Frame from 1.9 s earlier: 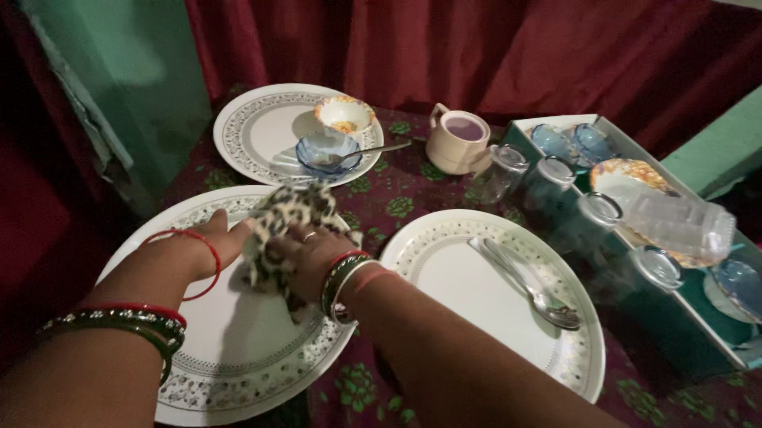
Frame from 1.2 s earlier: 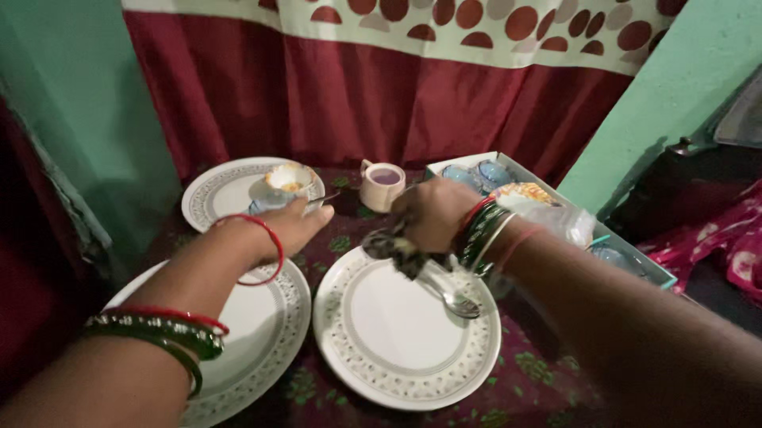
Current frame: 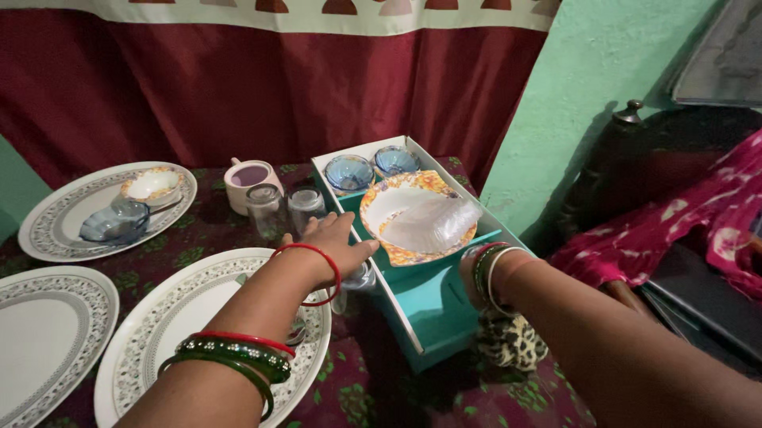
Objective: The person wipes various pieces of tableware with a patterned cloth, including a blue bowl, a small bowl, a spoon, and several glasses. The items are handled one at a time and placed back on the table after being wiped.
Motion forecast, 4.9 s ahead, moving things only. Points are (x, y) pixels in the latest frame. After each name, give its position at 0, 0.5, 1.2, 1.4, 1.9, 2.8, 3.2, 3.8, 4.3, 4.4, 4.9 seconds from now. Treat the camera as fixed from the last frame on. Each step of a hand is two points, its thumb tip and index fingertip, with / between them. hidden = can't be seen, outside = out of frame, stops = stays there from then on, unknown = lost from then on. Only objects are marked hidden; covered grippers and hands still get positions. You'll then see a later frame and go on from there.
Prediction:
leopard-print cloth: (512, 340) (514, 320) (343, 216) (304, 174) outside (0, 28) outside outside outside outside outside
blue glass bowl: (459, 278) (469, 286) (259, 142) (177, 77) (92, 27) outside outside outside outside outside outside
left hand: (376, 246)/(349, 213) (369, 238)/(343, 207) (226, 86)/(293, 123) (139, 15)/(194, 41) outside outside outside outside outside outside outside
right hand: (488, 296)/(478, 300) (487, 277)/(453, 289) (306, 167)/(271, 168) (250, 104)/(206, 104) (57, 28)/outside (32, 144)/outside outside outside (30, 176)/outside (29, 186)/outside (53, 197)/outside

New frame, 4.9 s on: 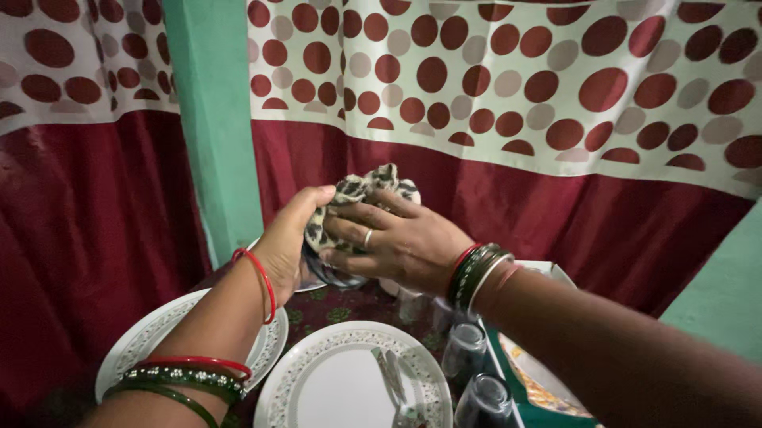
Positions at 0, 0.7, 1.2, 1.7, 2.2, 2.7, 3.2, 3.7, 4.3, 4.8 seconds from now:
leopard-print cloth: (361, 196) (413, 221) (365, 227) (388, 203) (411, 182) (413, 233) (439, 240) (418, 259) (397, 235) (412, 225)
blue glass bowl: (336, 259) (356, 221) (361, 272) (375, 260) (389, 246) (394, 234) (393, 232) (394, 246) (392, 221) (390, 212)
left hand: (324, 193)/(350, 212) (344, 205)/(360, 200) (357, 245)/(368, 243) (385, 222)/(405, 222) (389, 237)/(391, 217) (394, 226)/(400, 217) (367, 225)/(383, 217) (390, 190)/(407, 215) (361, 191)/(382, 219) (375, 189)/(389, 189)
right hand: (370, 263)/(314, 253) (382, 241)/(352, 195) (360, 244)/(370, 219) (375, 225)/(381, 198) (403, 212)/(400, 191) (407, 187)/(395, 172) (425, 190)/(412, 181) (405, 249)/(404, 212) (354, 275)/(369, 204) (379, 265)/(371, 214)

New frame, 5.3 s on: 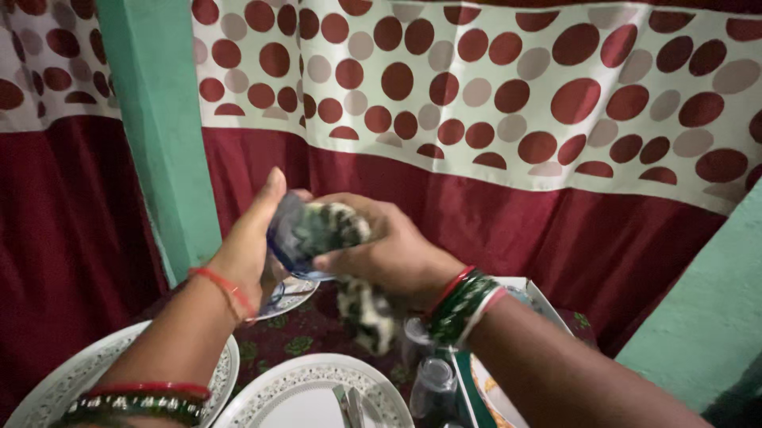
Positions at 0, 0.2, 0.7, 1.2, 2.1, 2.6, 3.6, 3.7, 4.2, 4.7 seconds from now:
leopard-print cloth: (355, 273) (383, 257) (376, 275) (372, 257) (380, 272) (393, 274) (299, 330) (304, 304) (275, 229) (321, 320)
blue glass bowl: (304, 238) (314, 234) (356, 237) (344, 226) (346, 227) (333, 224) (297, 221) (277, 222) (290, 204) (271, 230)
left hand: (271, 175)/(309, 198) (264, 197)/(293, 212) (351, 229)/(362, 231) (336, 224)/(342, 229) (332, 233)/(343, 232) (288, 198)/(319, 197) (266, 195)/(298, 186) (239, 194)/(283, 188) (253, 176)/(295, 203) (263, 164)/(294, 190)
right hand: (314, 261)/(302, 211) (353, 229)/(346, 198) (378, 195)/(378, 186) (367, 182)/(364, 179) (362, 173)/(357, 159) (361, 197)/(359, 188) (310, 305)/(285, 263) (306, 294)/(283, 259) (238, 310)/(266, 201) (275, 272)/(270, 239)

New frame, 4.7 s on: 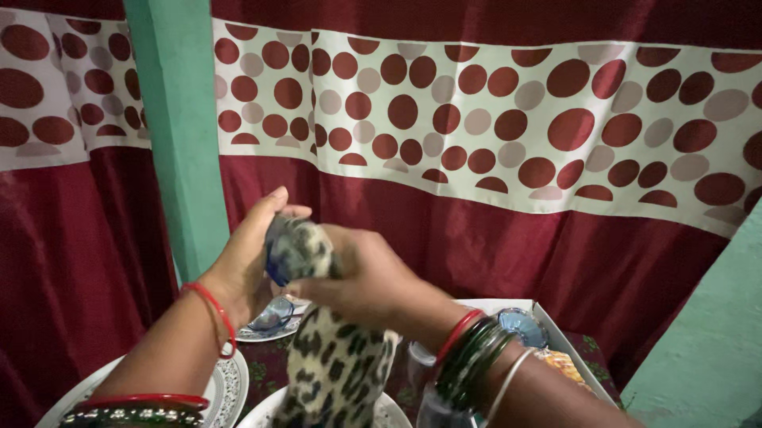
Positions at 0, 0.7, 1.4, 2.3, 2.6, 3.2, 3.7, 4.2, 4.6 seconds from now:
leopard-print cloth: (333, 339) (356, 317) (361, 316) (320, 330) (358, 309) (275, 320) (251, 317) (360, 306) (336, 319)
blue glass bowl: (286, 252) (325, 252) (338, 237) (331, 238) (303, 231) (273, 253) (259, 249) (287, 239) (302, 228)
left hand: (279, 190)/(307, 214) (333, 236)/(344, 233) (329, 237)/(345, 224) (310, 237)/(326, 230) (249, 210)/(281, 211) (256, 216)/(294, 243) (227, 215)/(270, 205) (232, 215)/(260, 224) (297, 225)/(310, 225)
right hand: (290, 292)/(285, 261) (337, 230)/(353, 202) (368, 174)/(362, 172) (372, 184)/(353, 188) (333, 221)/(332, 208) (298, 321)/(233, 280) (271, 331)/(252, 282) (335, 227)/(328, 208) (321, 225)/(335, 190)

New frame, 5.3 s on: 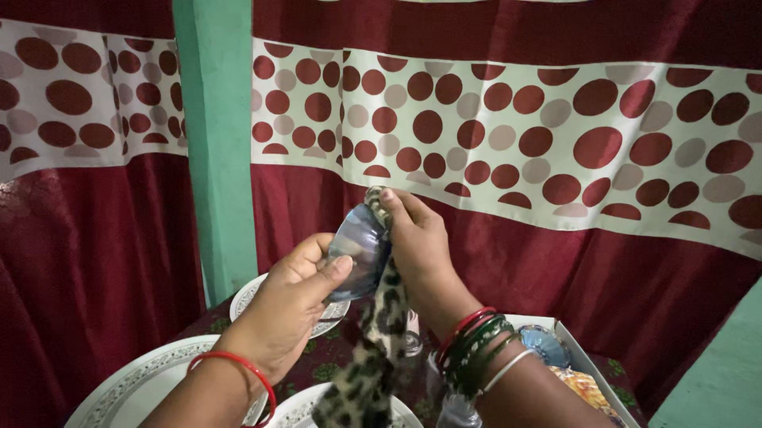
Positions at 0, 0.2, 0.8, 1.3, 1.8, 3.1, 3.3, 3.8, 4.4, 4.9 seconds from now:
leopard-print cloth: (375, 339) (361, 323) (353, 340) (350, 349) (349, 327) (347, 352) (367, 338) (404, 304) (391, 321) (366, 335)
blue glass bowl: (357, 252) (336, 252) (300, 259) (303, 252) (305, 258) (268, 262) (270, 254) (303, 245) (328, 273) (329, 257)
left hand: (344, 261)/(357, 250) (338, 249)/(348, 241) (303, 250)/(315, 237) (302, 259)/(313, 242) (279, 259)/(299, 240) (232, 230)/(273, 216) (228, 217)/(270, 230) (248, 201)/(310, 236) (320, 267)/(340, 264) (328, 254)/(341, 248)
right hand: (382, 193)/(368, 193) (347, 228)/(359, 199) (327, 253)/(329, 226) (323, 248)/(313, 217) (349, 210)/(334, 205) (330, 347)/(276, 287) (321, 322)/(298, 281) (357, 244)/(348, 243) (389, 237)/(394, 236) (360, 260)/(354, 236)

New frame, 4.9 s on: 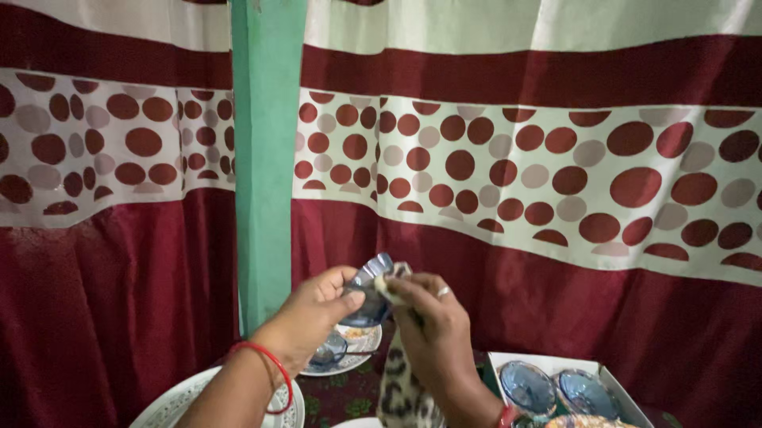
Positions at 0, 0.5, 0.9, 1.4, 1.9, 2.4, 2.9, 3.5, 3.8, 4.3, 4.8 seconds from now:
leopard-print cloth: (402, 374) (405, 378) (377, 375) (378, 365) (359, 375) (325, 397) (344, 376) (365, 392) outside outside outside
blue glass bowl: (367, 294) (371, 295) (342, 305) (337, 293) (321, 291) (322, 287) (315, 306) (337, 326) (312, 339) (294, 389) (270, 409)
left hand: (366, 291)/(378, 286) (360, 298)/(373, 290) (345, 295)/(360, 280) (305, 271)/(319, 270) (316, 272)/(339, 266) (308, 261)/(328, 272) (295, 253)/(328, 273) (325, 279)/(328, 300) (302, 300)/(307, 316) (292, 399)/(290, 394) outside
right hand: (397, 298)/(392, 274) (397, 271)/(395, 253) (367, 282)/(352, 256) (346, 276)/(358, 264) (336, 228)/(371, 227) (294, 363)/(311, 299) (321, 286)/(316, 290) (363, 294)/(379, 286) (336, 418)/(343, 411) outside/(313, 418) outside

